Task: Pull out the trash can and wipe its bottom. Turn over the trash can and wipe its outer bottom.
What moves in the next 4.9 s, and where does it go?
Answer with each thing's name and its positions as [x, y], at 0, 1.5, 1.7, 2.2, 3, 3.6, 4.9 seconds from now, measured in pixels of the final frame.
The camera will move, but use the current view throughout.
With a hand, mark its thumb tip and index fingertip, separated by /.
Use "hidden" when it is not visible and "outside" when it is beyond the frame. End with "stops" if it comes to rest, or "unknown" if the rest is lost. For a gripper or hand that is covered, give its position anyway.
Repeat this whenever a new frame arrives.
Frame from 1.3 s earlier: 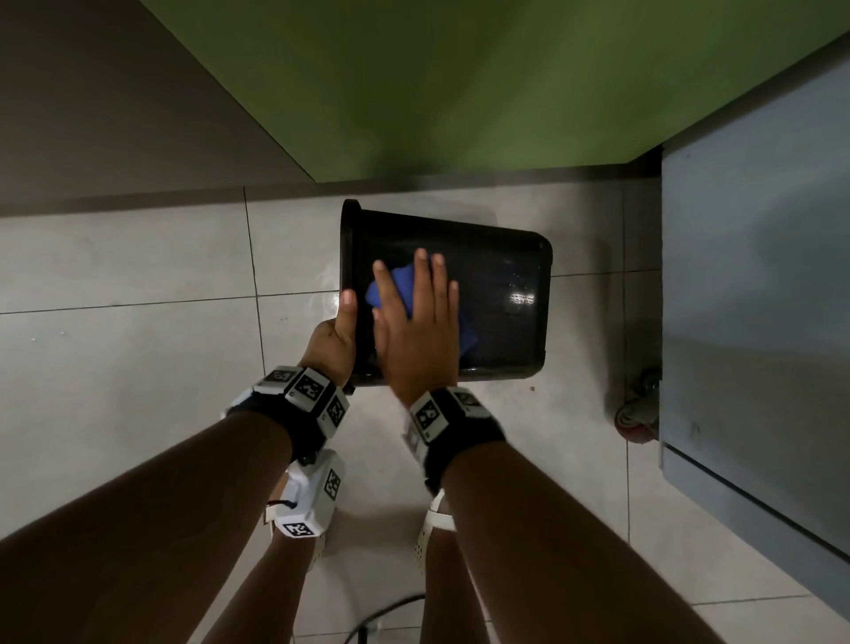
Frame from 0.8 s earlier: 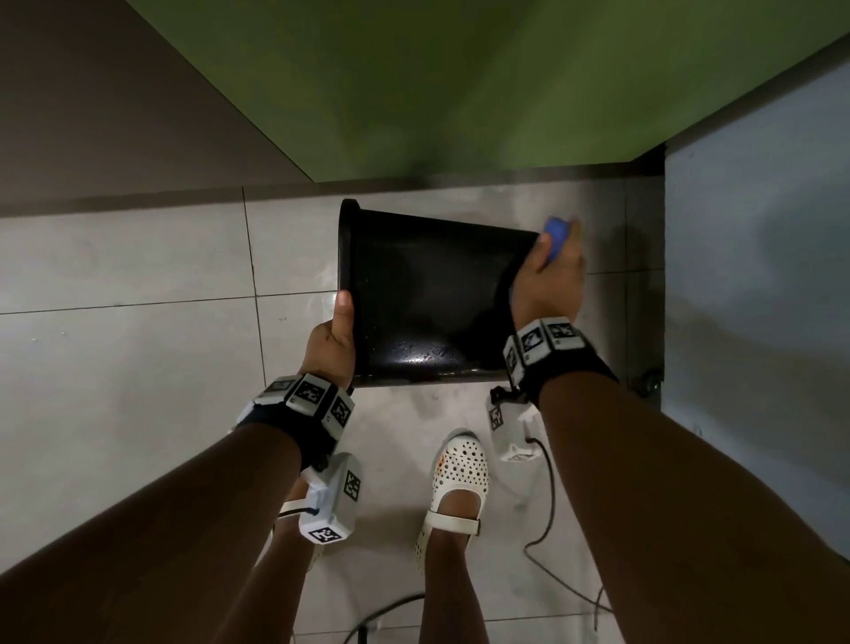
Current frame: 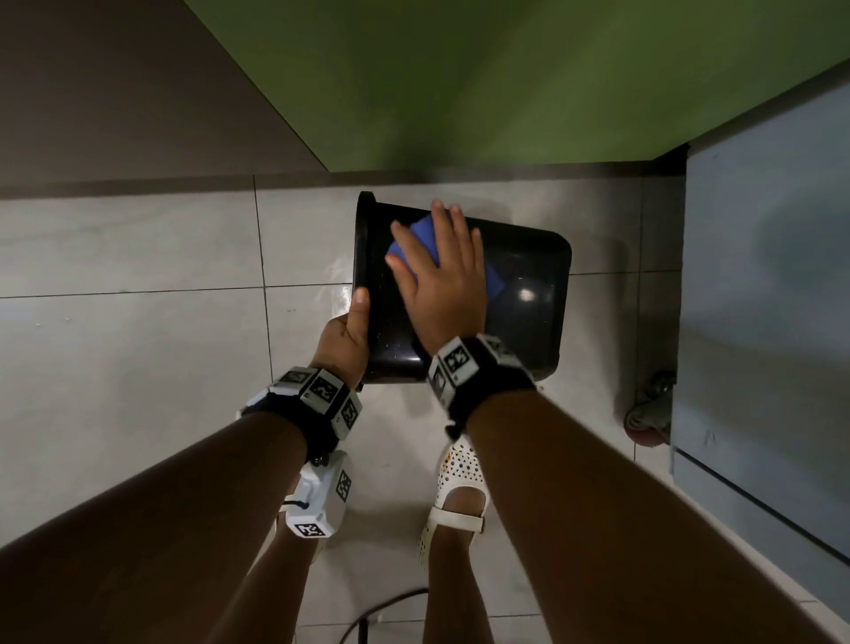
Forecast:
black plastic trash can: [462, 292] [459, 301] [461, 301] [430, 299] [464, 307] [451, 303] [450, 305]
blue cloth: [438, 255] [580, 277] [584, 277] [551, 298] [597, 351] [560, 337] [503, 226]
left hand: [360, 282]/[382, 321] [363, 288]/[382, 306] [362, 290]/[368, 293] [313, 274]/[337, 306] [350, 288]/[343, 289] [373, 279]/[394, 310] [361, 236]/[377, 215]
right hand: [394, 257]/[402, 233] [579, 273]/[600, 261] [593, 276]/[585, 271] [577, 264]/[563, 262] [592, 290]/[563, 301] [546, 293]/[537, 302] [471, 206]/[501, 186]

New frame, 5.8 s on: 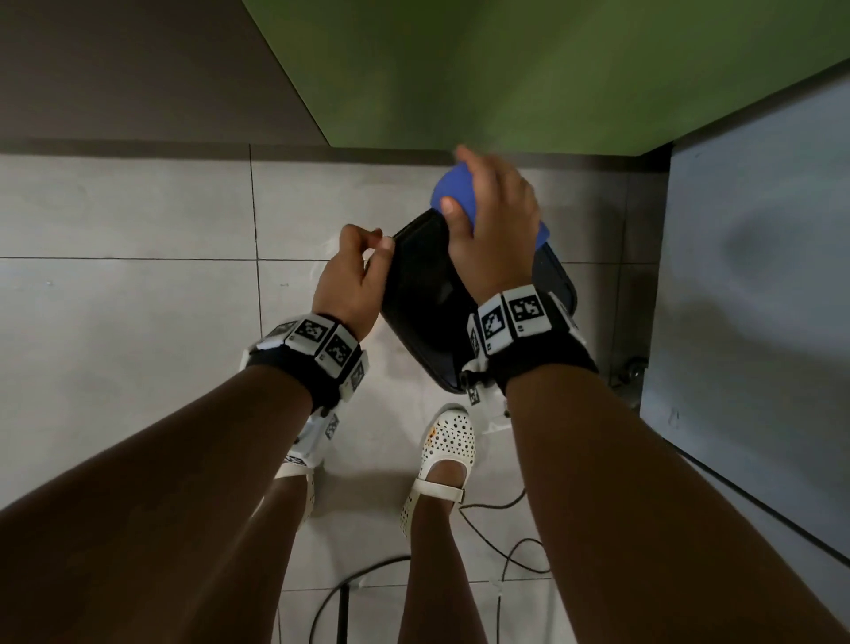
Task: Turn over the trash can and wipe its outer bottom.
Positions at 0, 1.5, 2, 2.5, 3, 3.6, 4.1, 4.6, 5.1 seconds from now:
black plastic trash can: [465, 292] [463, 282] [454, 301] [451, 306] [451, 300] [455, 288] [435, 293] stops
blue cloth: [473, 202] [537, 262] [485, 209] [472, 222] [503, 248] [543, 275] [441, 206] [501, 245] [471, 214]
left hand: [385, 237]/[380, 244] [397, 229]/[401, 203] [383, 246]/[367, 206] [414, 229]/[424, 207] [418, 230]/[424, 204] [403, 220]/[405, 192] [384, 208]/[383, 189] [384, 204]/[386, 200] [388, 208]/[395, 201]
right hand: [448, 193]/[459, 153] [517, 237]/[567, 227] [480, 211]/[493, 177] [453, 214]/[472, 178] [484, 212]/[515, 191] [518, 248]/[560, 231] [414, 205]/[423, 169] [478, 241]/[510, 210] [427, 202]/[446, 171]

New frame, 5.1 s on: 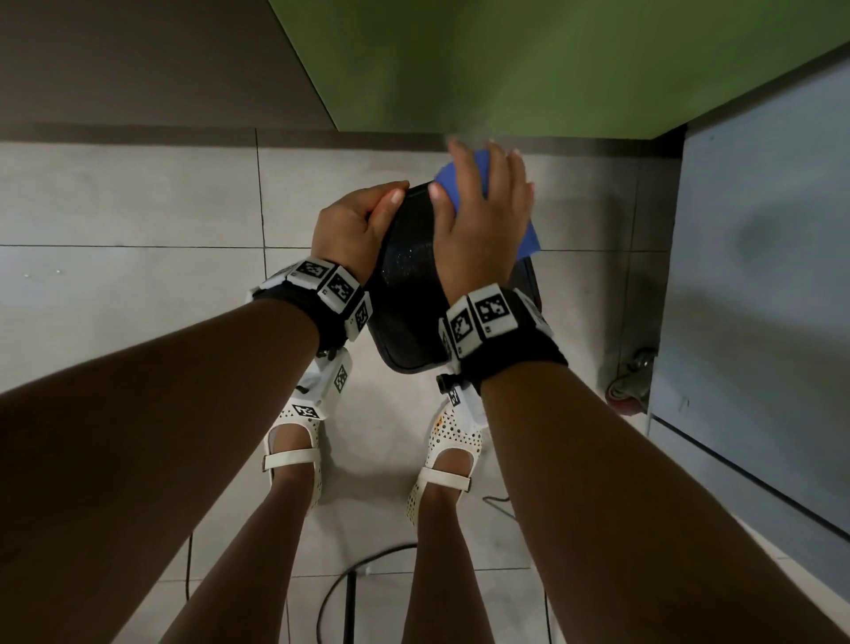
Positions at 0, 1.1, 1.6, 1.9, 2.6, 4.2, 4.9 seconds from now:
black plastic trash can: [446, 272] [444, 268] [450, 267] [447, 266] [449, 266] hidden [437, 295]
blue cloth: [481, 197] [441, 183] [521, 233] [480, 303] [511, 297] hidden [534, 264]
left hand: [397, 191]/[404, 185] [368, 175]/[376, 166] [366, 175]/[387, 174] [368, 175]/[390, 173] [370, 175]/[396, 177] unknown
right hand: [437, 185]/[456, 153] [405, 197]/[403, 141] [497, 233]/[540, 191] [442, 287]/[477, 249] [478, 282]/[522, 246] unknown

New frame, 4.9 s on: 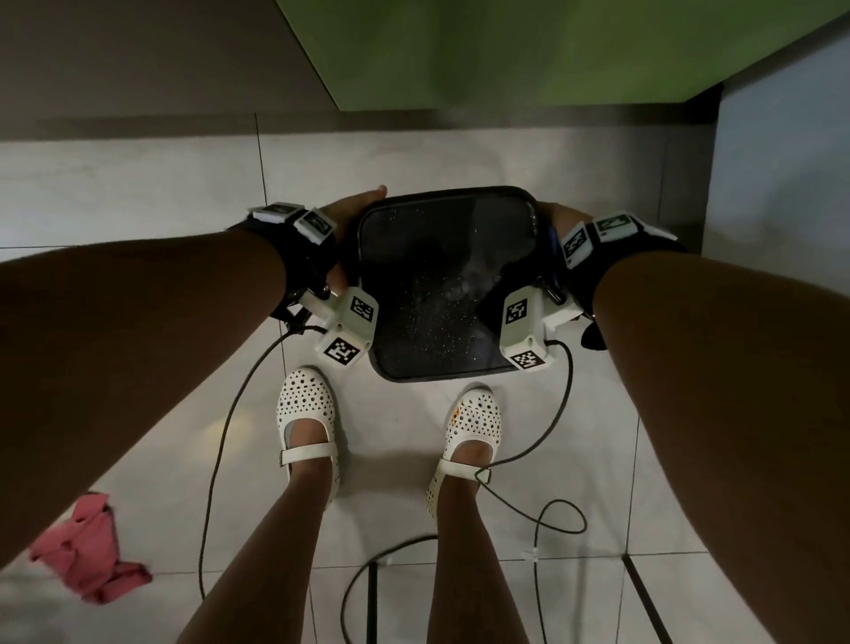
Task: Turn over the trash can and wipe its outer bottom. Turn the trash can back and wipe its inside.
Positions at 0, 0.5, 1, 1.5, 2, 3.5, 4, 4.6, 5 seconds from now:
black plastic trash can: [450, 283] [450, 295] [468, 259] [445, 261] [441, 285] [436, 294] [442, 295] [441, 284] [450, 294]
blue cloth: [554, 246] [590, 308] [557, 348] [525, 390] [576, 312] [508, 179] [436, 185] [503, 162] [402, 162]
left hand: [389, 191]/[402, 231] [435, 236]/[399, 273] [408, 372]/[367, 270] [359, 353]/[365, 361] [328, 288]/[323, 267] [357, 169]/[355, 191] [359, 170]/[358, 193] [342, 201]/[338, 207] [376, 199]/[371, 198]
right hand: [528, 264]/[519, 213] [559, 274]/[561, 293] [546, 366]/[530, 320] [532, 349]/[528, 352] [574, 299]/[572, 266] [504, 206]/[526, 140] [393, 199]/[416, 135] [480, 160]/[542, 80] [388, 186]/[365, 110]

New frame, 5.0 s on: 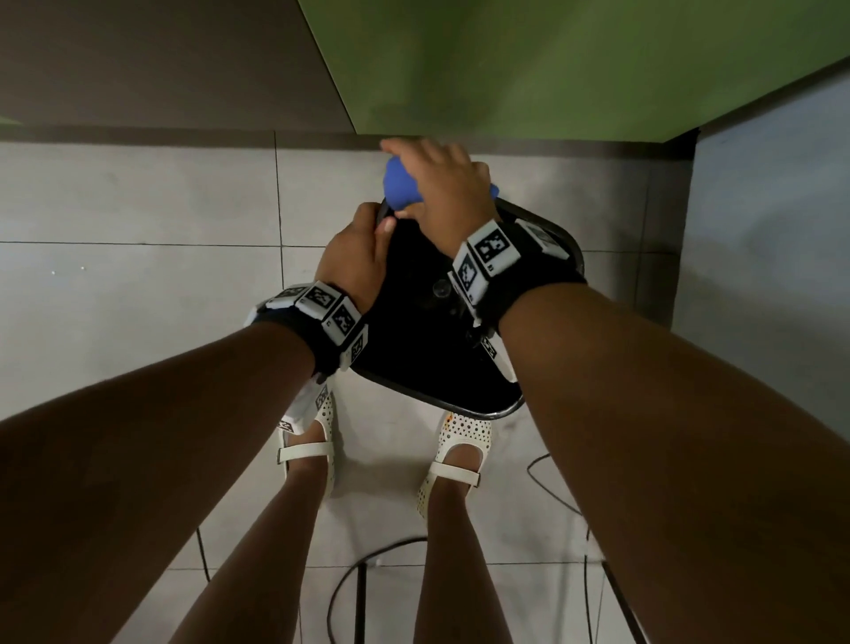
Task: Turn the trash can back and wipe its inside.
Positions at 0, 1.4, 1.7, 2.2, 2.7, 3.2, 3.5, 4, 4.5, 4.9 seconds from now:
black plastic trash can: [452, 303] [456, 301] [456, 303] [434, 307] [447, 302] [444, 290] [446, 293] [449, 288] [437, 301] [438, 298]
blue cloth: [414, 183] [506, 219] [551, 240] [445, 187] [511, 244] [492, 208] [456, 176] [552, 262] [447, 188] [451, 175]
left hand: [390, 215]/[384, 213] [390, 222]/[386, 206] [378, 240]/[373, 226] [406, 205]/[399, 168] [404, 206]/[402, 207] [391, 205]/[397, 192] [387, 203]/[392, 198] [387, 203]/[389, 204] [396, 190]/[389, 155] [406, 201]/[403, 202]
right hand: [401, 204]/[384, 136] [484, 228]/[508, 177] [532, 239]/[568, 211] [443, 210]/[434, 151] [501, 258]/[529, 210] [471, 221]/[500, 169] [440, 193]/[461, 135] [533, 261]/[584, 234] [455, 208]/[430, 155] [448, 200]/[455, 143]

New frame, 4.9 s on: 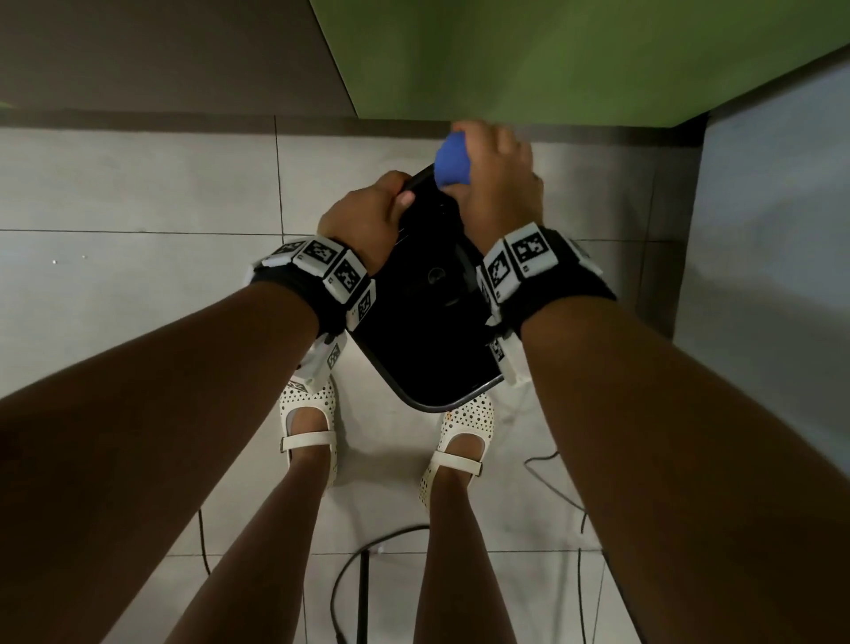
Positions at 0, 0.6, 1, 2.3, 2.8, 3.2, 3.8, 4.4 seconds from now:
black plastic trash can: [441, 287] [454, 273] [447, 278] [432, 296] [435, 297] [450, 287] [443, 271] [444, 273]
blue cloth: [454, 161] [507, 186] [465, 163] [460, 172] [450, 179] [493, 194] [542, 223] [539, 275]
left hand: [408, 187]/[406, 188] [400, 185]/[409, 166] [394, 190]/[400, 169] [402, 198]/[404, 195] [404, 201]/[409, 188] [388, 206]/[389, 204] [340, 224]/[339, 227] [335, 246]/[335, 249]
right hand: [451, 186]/[458, 128] [490, 197]/[522, 154] [462, 181]/[477, 127] [457, 197]/[470, 145] [446, 202]/[445, 139] [479, 214]/[509, 161] [530, 223]/[567, 202] [523, 263]/[576, 252]

